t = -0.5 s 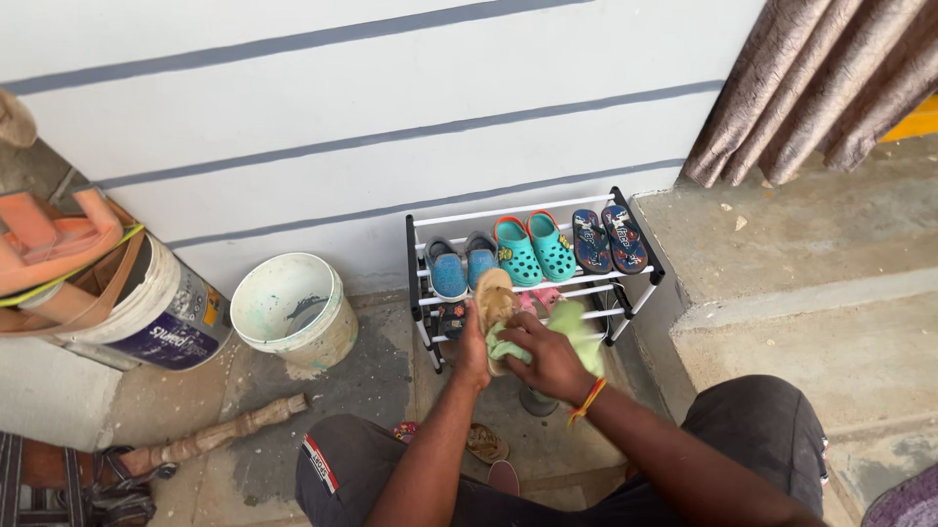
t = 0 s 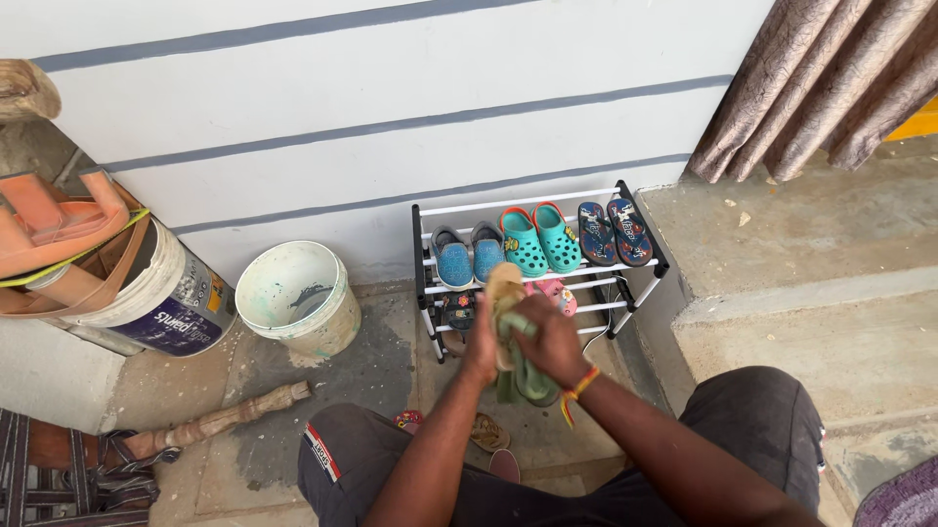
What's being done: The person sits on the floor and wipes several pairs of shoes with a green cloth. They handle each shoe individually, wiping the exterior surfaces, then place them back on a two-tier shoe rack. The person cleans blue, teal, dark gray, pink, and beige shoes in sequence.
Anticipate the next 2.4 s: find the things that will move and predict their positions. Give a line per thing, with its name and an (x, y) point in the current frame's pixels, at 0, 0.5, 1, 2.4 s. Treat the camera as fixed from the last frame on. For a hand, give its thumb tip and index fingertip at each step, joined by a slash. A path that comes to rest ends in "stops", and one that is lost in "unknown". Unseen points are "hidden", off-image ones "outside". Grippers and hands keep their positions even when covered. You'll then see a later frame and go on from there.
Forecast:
beige sandal: (504, 307) (505, 312) (507, 306) (485, 303)
green cloth: (523, 366) (529, 370) (520, 288) (516, 365)
left hand: (478, 297)/(511, 290) (485, 301)/(509, 293) (497, 308)/(500, 293) (457, 301)/(486, 289)
right hand: (508, 333)/(505, 314) (537, 301)/(535, 279) (518, 307)/(505, 284) (499, 323)/(493, 303)

